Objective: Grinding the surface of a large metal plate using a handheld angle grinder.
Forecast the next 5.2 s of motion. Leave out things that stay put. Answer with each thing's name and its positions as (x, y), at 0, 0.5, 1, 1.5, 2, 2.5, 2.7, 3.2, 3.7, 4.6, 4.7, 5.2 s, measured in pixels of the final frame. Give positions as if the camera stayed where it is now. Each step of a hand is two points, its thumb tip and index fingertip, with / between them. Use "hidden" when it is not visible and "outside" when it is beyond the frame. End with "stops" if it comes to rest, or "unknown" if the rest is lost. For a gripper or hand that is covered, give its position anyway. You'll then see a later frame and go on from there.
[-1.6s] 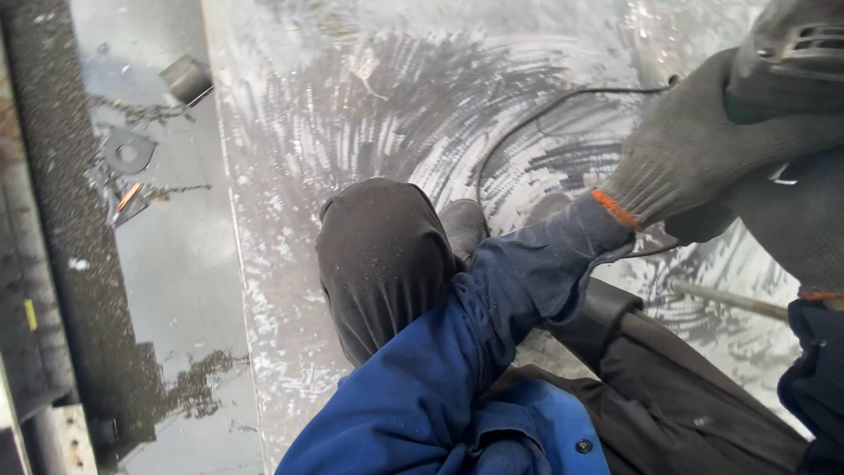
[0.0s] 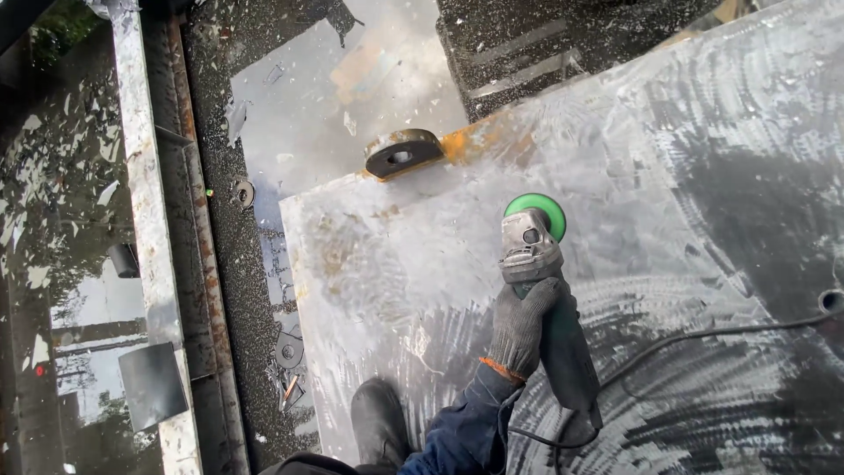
angle grinder with green disc: (547, 303) (485, 290) (465, 323) (491, 393) (544, 363) (572, 383) (587, 385) (487, 344) (458, 340) (378, 351) (380, 348) (444, 339)
left hand: (551, 285)/(555, 284) (485, 273)/(489, 268) (462, 305)/(464, 286) (477, 382)/(490, 353) (488, 398)/(519, 371) (560, 401)/(575, 393) (478, 341)/(449, 316) (383, 400)/(375, 366) (384, 370)/(379, 356) (373, 373)/(376, 366) (374, 378)/(375, 368) (366, 375)/(370, 369)

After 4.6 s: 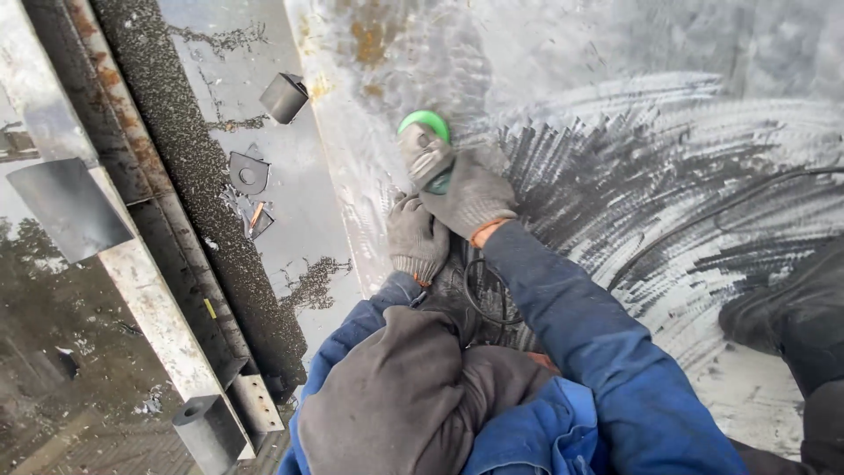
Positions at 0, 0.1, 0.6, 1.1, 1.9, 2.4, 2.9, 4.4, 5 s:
angle grinder with green disc: (442, 182) (444, 179) (544, 170) (636, 174) (572, 182) (587, 179) (505, 191) (565, 148) (537, 130)
left hand: (439, 209)/(438, 201) (438, 214)/(436, 202) (427, 210)/(426, 203) (346, 233)/(356, 241) (345, 232)/(357, 239) (349, 226)/(360, 240) (352, 226)/(360, 240) (348, 231)/(355, 235) (349, 233)/(357, 238)
right hand: (428, 187)/(473, 157) (429, 185)/(471, 156) (510, 173)/(562, 150) (588, 163)/(620, 151) (540, 185)/(586, 172) (545, 173)/(592, 153) (478, 200)/(521, 175) (523, 148)/(566, 132) (495, 136)/(537, 109)

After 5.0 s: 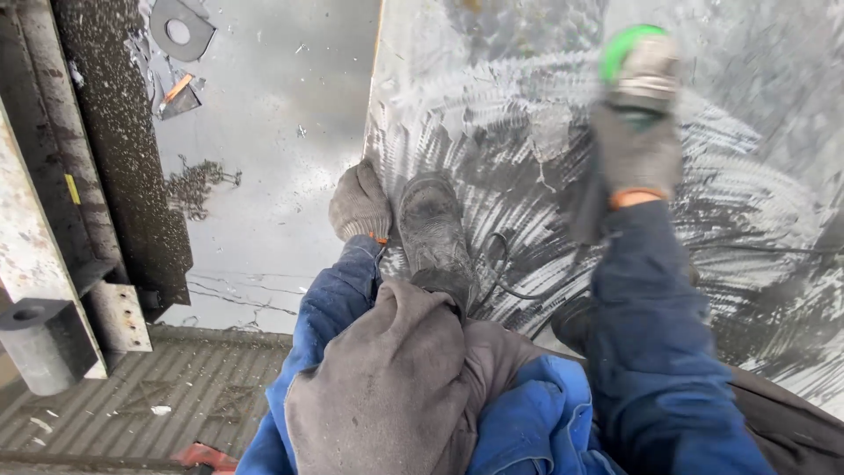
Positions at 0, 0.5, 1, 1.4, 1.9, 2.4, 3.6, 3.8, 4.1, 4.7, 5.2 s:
angle grinder with green disc: (630, 124) (396, 146) (419, 97) outside outside outside outside outside outside outside (442, 48)
right hand: (588, 114)/(633, 102) (392, 159)/(426, 113) (412, 95)/(432, 48) outside outside outside outside outside outside outside (436, 66)/(461, 18)

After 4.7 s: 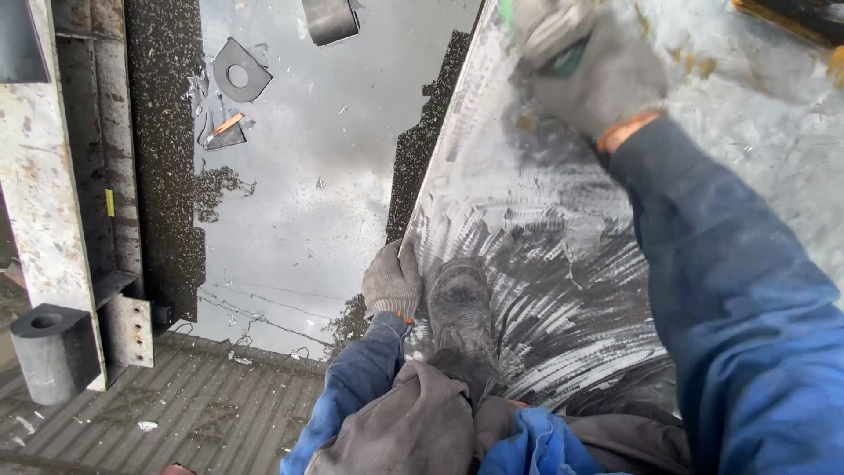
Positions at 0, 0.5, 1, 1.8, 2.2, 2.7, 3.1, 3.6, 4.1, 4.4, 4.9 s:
angle grinder with green disc: (564, 63) (501, 162) (460, 218) (538, 128) (513, 158) (628, 38) (644, 37) (505, 84) outside (572, 1) outside
left hand: (406, 246)/(400, 242) (406, 247)/(399, 242) (404, 248)/(396, 243) (404, 250)/(394, 245) (404, 252)/(394, 244) (403, 250)/(394, 243) (403, 252)/(394, 243) (395, 259)/(390, 252) (399, 263)/(392, 255) stops
right hand: (534, 89)/(573, 50) (493, 178)/(522, 139) (464, 222)/(489, 179) (521, 139)/(562, 98) (513, 165)/(543, 121) (594, 54)/(652, 13) (602, 61)/(660, 31) (496, 97)/(537, 56) (558, 9)/outside (541, 5)/outside outside

